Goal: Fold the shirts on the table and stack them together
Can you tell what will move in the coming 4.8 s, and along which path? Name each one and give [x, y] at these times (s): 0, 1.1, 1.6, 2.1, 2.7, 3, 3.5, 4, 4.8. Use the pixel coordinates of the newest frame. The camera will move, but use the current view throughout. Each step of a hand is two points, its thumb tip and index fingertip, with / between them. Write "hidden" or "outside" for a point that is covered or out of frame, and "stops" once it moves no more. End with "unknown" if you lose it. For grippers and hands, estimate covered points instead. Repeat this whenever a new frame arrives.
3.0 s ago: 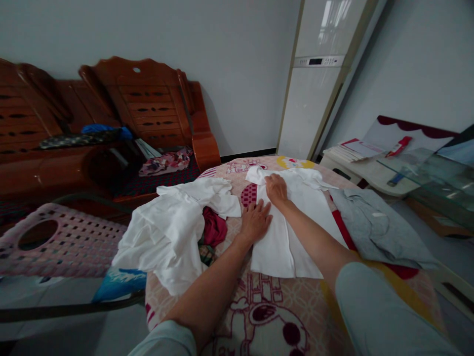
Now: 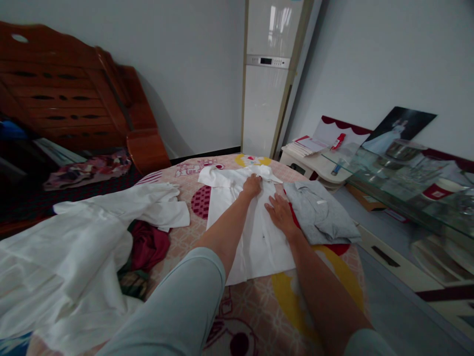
right hand: [265, 205]/[266, 197] [283, 199]/[279, 192] [268, 204]/[268, 194] [262, 210]/[261, 200] [275, 203]/[269, 203] [259, 245]/[266, 242] [272, 247]/[268, 242] [263, 245]/[261, 242] [263, 248]/[262, 248]

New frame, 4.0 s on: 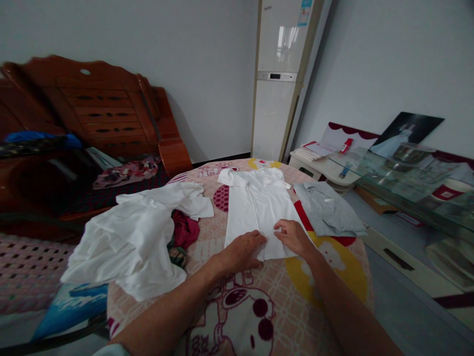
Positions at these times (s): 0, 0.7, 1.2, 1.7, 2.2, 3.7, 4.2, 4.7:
white short-sleeved shirt: [261, 207] [261, 207] [263, 212] [266, 210] [266, 213] [262, 207] [260, 205] [257, 198]
left hand: [260, 267]/[267, 245] [259, 253]/[265, 251] [266, 206]/[268, 202] unknown
right hand: [276, 234]/[274, 232] [276, 237]/[275, 238] [279, 240]/[274, 237] [279, 239]/[274, 237] [272, 239]/[268, 238] [282, 243]/[275, 240] [291, 231]/[284, 233] [280, 199]/[273, 197]

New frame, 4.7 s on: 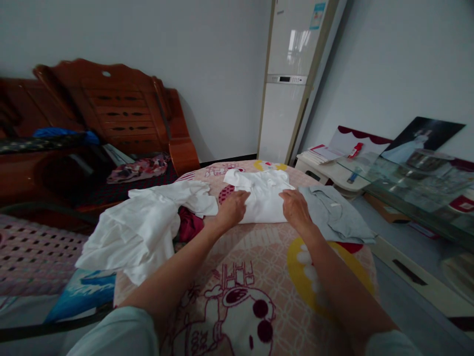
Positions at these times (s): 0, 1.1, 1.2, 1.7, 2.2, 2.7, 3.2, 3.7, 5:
white short-sleeved shirt: [262, 198] [261, 218] [261, 221] [263, 240] [260, 242] [259, 243] [259, 243] [259, 245] [263, 245]
left hand: [243, 207]/[250, 196] [230, 248]/[247, 258] [231, 255]/[247, 266] [231, 196]/[233, 196] [228, 185]/[231, 185] [233, 184]/[234, 186] [225, 188]/[232, 182] [224, 189]/[229, 182] [228, 190]/[231, 185]
right hand: [285, 201]/[278, 197] [291, 248]/[290, 255] [292, 253]/[291, 260] [278, 223]/[281, 231] [270, 194]/[267, 195] [280, 190]/[276, 188] [288, 180]/[288, 180] [280, 191]/[282, 181] [286, 185]/[287, 183]

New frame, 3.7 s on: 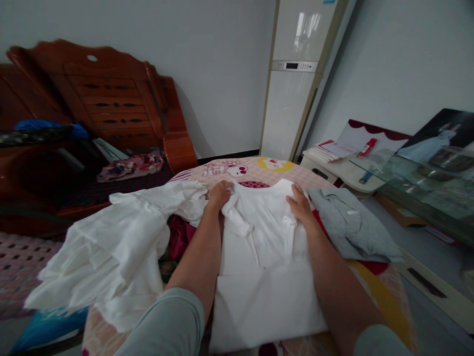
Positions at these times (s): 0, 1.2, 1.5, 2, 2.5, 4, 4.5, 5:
left hand: [224, 192]/[230, 184] [228, 193]/[232, 187] [220, 180]/[223, 175] [226, 205]/[225, 206] [236, 192]/[233, 197] unknown
right hand: [288, 195]/[290, 184] [295, 188]/[295, 186] [270, 201]/[266, 198] [259, 219]/[253, 222] [262, 209]/[257, 208] [272, 212]/[271, 197] [274, 215]/[270, 199] [274, 216]/[268, 199]

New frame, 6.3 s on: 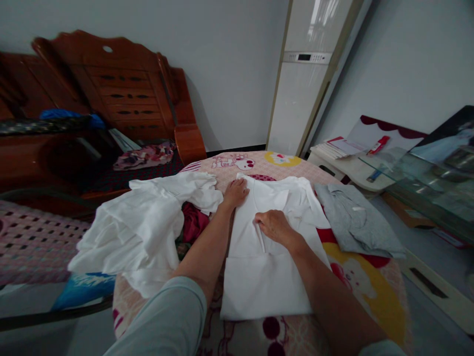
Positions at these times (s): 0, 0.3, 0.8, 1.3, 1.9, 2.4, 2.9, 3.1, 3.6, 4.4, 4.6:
left hand: [246, 190]/[246, 182] [246, 190]/[246, 182] [246, 190]/[247, 182] [250, 188]/[255, 183] [261, 199]/[265, 193] [258, 192]/[262, 188] [254, 189]/[258, 178] [266, 195]/[270, 187] [269, 203]/[272, 193] [296, 229]/[305, 218] [296, 222]/[304, 212]
right hand: [259, 223]/[255, 223] [265, 225]/[263, 227] [261, 234]/[261, 234] [283, 201]/[284, 194] [279, 201]/[279, 195] [261, 213]/[255, 207] [259, 216]/[254, 216] [260, 217]/[256, 218] [320, 205]/[316, 202] [312, 196]/[313, 190] [310, 193]/[312, 185]

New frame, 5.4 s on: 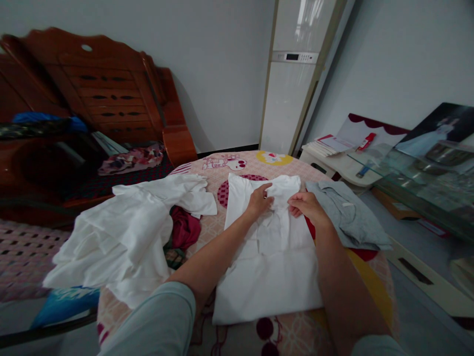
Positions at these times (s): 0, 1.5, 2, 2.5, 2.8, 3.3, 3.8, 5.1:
left hand: [274, 200]/[273, 185] [273, 222]/[276, 228] [258, 191]/[262, 188] [257, 187]/[259, 191] [267, 186]/[263, 191] [260, 181]/[263, 186] [261, 175]/[264, 184] [251, 191]/[254, 183]
right hand: [287, 202]/[288, 203] [280, 212]/[273, 211] [282, 210]/[276, 206] [283, 207]/[278, 204] [283, 208]/[277, 204] [284, 207]/[278, 204] [283, 207]/[277, 204] [292, 177]/[290, 176]

